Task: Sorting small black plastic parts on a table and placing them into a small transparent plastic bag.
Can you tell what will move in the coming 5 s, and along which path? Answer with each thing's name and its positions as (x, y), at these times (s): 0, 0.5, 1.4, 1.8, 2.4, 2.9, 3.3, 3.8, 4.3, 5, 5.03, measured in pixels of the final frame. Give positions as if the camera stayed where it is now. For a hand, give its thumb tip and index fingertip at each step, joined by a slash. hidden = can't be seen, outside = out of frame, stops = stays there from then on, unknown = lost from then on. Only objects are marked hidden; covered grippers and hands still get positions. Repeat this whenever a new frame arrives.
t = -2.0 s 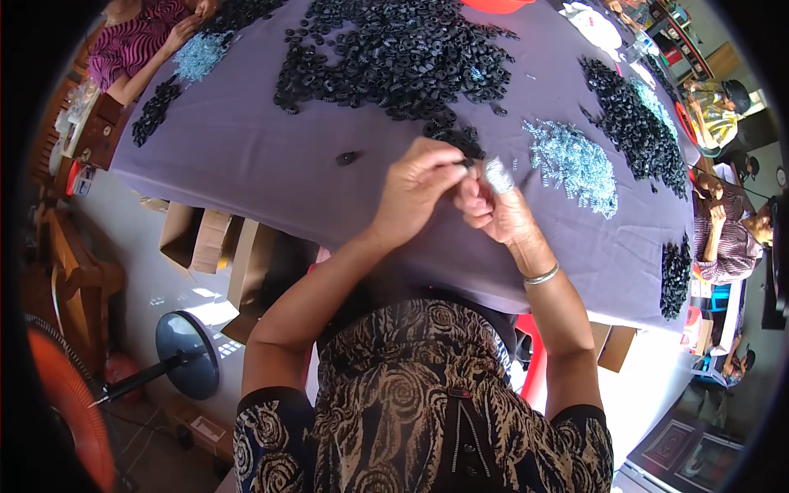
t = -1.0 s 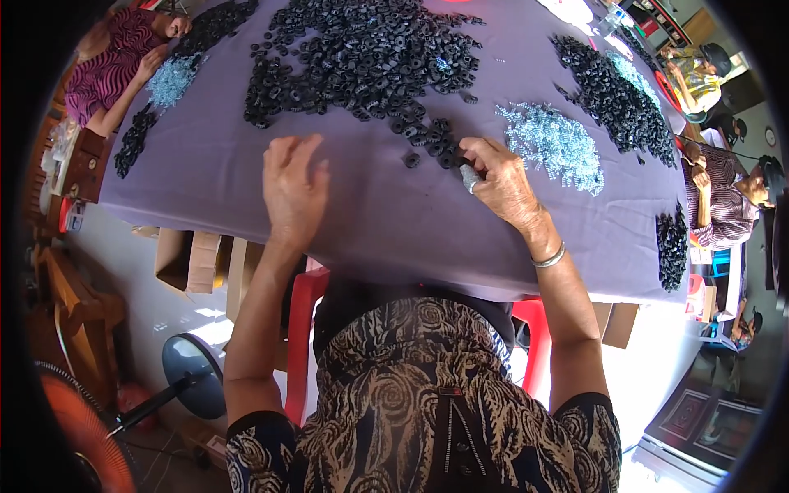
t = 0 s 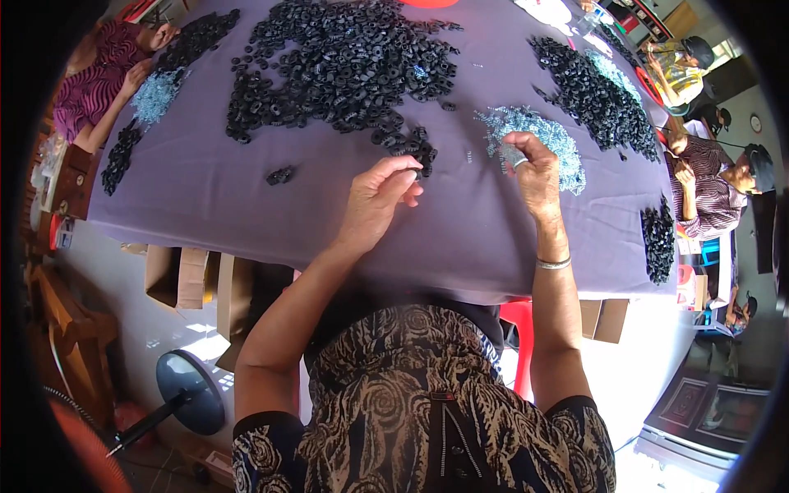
small black plastic part: (418, 173) (415, 171) (413, 168) (414, 168) (406, 169) (375, 149) (377, 152) (382, 151) (402, 159) (421, 175) (420, 175)
tiny metal spring: (469, 157) (461, 156) (448, 155) (423, 155) hidden hidden hidden hidden hidden hidden hidden
left hand: (413, 175)/(422, 165) (412, 177)/(418, 163) (409, 174)/(413, 158) (408, 172)/(411, 159) (403, 169)/(408, 158) (373, 153)/(374, 145) (377, 156)/(375, 146) (381, 156)/(381, 146) (398, 165)/(402, 151) (419, 182)/(424, 170) (419, 182)/(424, 170)
right hand: (509, 147)/(507, 139) (478, 160)/(471, 145) (453, 158)/(451, 152) (432, 159)/(425, 148) (425, 174)/(411, 160) (466, 132)/(462, 127) (429, 131)/(427, 124) (429, 132)/(415, 128) (426, 148)/(417, 145) (436, 174)/(429, 169) (435, 173)/(429, 169)

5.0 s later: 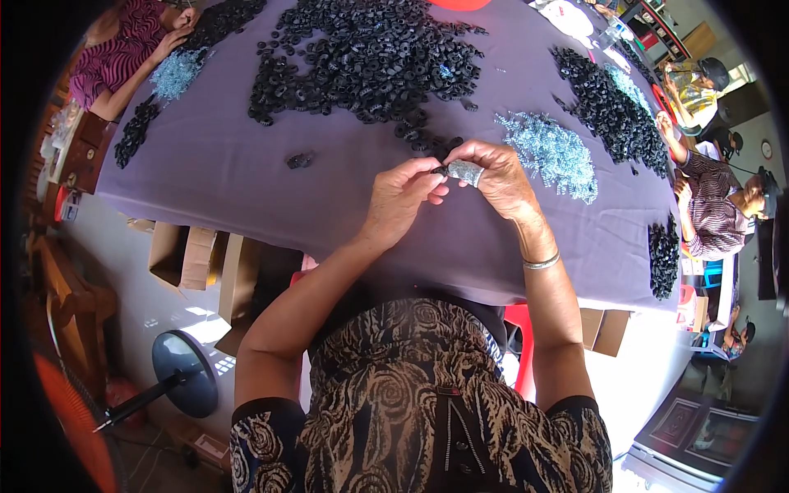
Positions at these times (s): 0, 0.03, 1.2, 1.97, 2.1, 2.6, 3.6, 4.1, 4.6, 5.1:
small black plastic part: (440, 170) (440, 170) (442, 165) (445, 167) (403, 139) (365, 140) (298, 145) stops
left hand: (437, 177)/(442, 166) (437, 177)/(442, 166) (435, 173)/(439, 160) (435, 173)/(439, 159) (396, 149)/(394, 136) (303, 142)/(304, 133) (371, 131)/(366, 171) (359, 126)/(364, 162) (368, 130)/(365, 163) (369, 130)/(366, 162)
right hand: (454, 170)/(448, 165) (453, 170)/(448, 165) (476, 138)/(454, 168) (478, 161)/(464, 199) (495, 157)/(484, 186) (520, 162)/(515, 177) (552, 160)/(531, 194) (428, 142)/(430, 132) (423, 134)/(425, 123) (476, 142)/(482, 138)

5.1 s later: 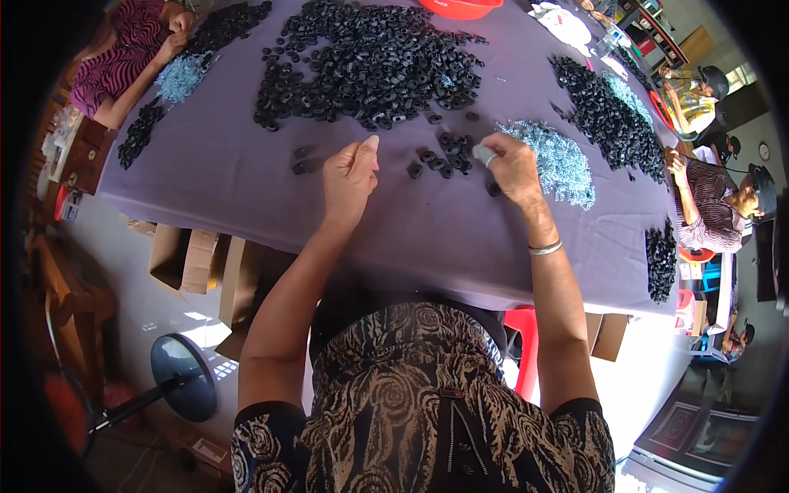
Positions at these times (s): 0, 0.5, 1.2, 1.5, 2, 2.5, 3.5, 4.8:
small black plastic part: hidden hidden hidden hidden hidden (453, 136) (423, 162) (406, 162)
left hand: (373, 138)/(370, 169) (372, 140)/(369, 170) (375, 138)/(374, 169) (375, 141)/(374, 171) (373, 140)/(371, 170) (374, 142)/(373, 171) (424, 175)/(423, 150) (407, 169)/(410, 157)
right hand: (476, 150)/(482, 146) (477, 140)/(476, 134) (476, 184)/(481, 167) (463, 164)/(463, 145) (453, 151)/(452, 142) (456, 146)/(457, 135) (433, 168)/(428, 157) (513, 160)/(514, 158)

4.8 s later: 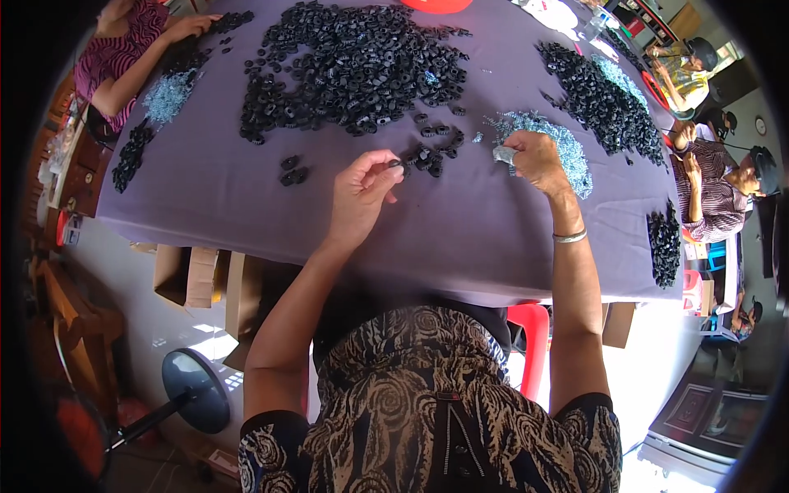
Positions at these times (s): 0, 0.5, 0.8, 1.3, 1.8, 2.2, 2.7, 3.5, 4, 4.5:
right hand: (506, 152)/(506, 150) (485, 135)/(482, 137) (487, 135)/(481, 136) (477, 147)/(472, 140) (485, 144)/(480, 137) (426, 162)/(423, 154) (413, 173)/(411, 161) (492, 130)/(489, 125) (461, 128)/(462, 123) (459, 133)/(464, 127)

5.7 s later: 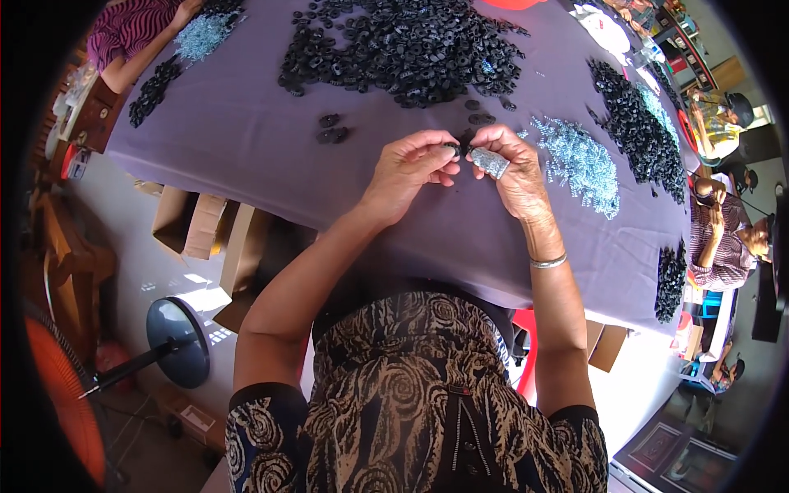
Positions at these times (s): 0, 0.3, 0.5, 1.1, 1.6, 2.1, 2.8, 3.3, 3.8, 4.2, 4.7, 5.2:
small black plastic part: (452, 148) (459, 154) (462, 157) (463, 164) (458, 163) (462, 155) (479, 173) (428, 127) (398, 124) (375, 123) (348, 122) (348, 122)
small black plastic part: hidden hidden hidden hidden hidden hidden hidden (503, 141) (503, 141) (503, 141) (505, 145) (466, 163)
left hand: (448, 151)/(454, 141) (452, 157)/(459, 145) (455, 160)/(461, 149) (461, 167)/(469, 159) (458, 166)/(466, 157) (458, 159)/(466, 150) (475, 180)/(482, 167) (422, 136)/(422, 121) (353, 127)/(358, 111) (413, 135)/(419, 125) (432, 160)/(448, 155) (464, 171)/(465, 151)
right hand: (473, 154)/(472, 143) (475, 155)/(475, 149) (473, 157)/(473, 148) (473, 165)/(474, 160) (468, 162)/(474, 162) (472, 160)/(469, 143) (485, 160)/(469, 180) (545, 138)/(521, 166) (570, 146)/(560, 178) (534, 140)/(534, 145) (510, 150)/(508, 138) (468, 169)/(469, 158)

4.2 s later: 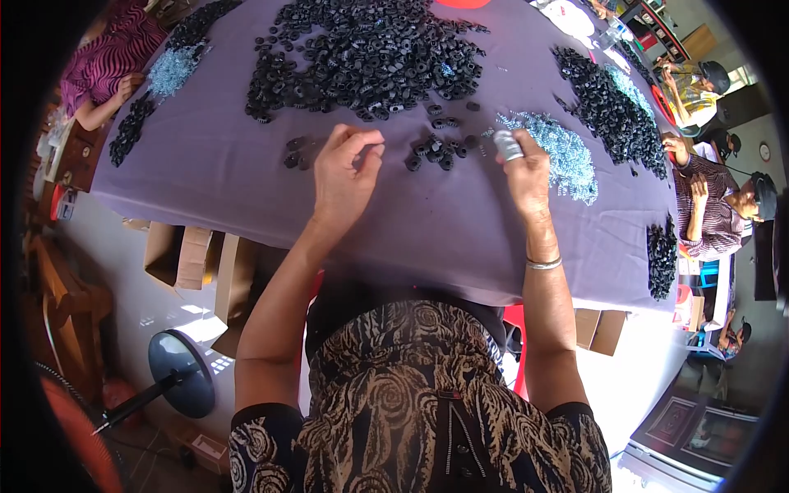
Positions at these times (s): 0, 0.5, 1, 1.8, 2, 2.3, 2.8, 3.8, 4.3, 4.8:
small black plastic part: (339, 141) (313, 143) stops
small black plastic part: (470, 142) (472, 144) (432, 169) (423, 168) (421, 169) (418, 163) (417, 160) (407, 154) stops
left hand: (377, 148)/(381, 137) (399, 170)/(414, 163) (431, 177)/(430, 157) (420, 177)/(426, 169) (417, 175)/(423, 168) (415, 168)/(420, 160) (415, 168)/(419, 158) (402, 155)/(408, 144) stops
right hand: (500, 135)/(501, 140) (478, 149)/(474, 138) (436, 174)/(435, 163) (483, 158)/(478, 149) (485, 154)/(480, 148) (437, 157)/(434, 149) (424, 162)/(423, 152) (421, 197)/(417, 160) (468, 157)/(459, 145) (461, 144)/(461, 139)

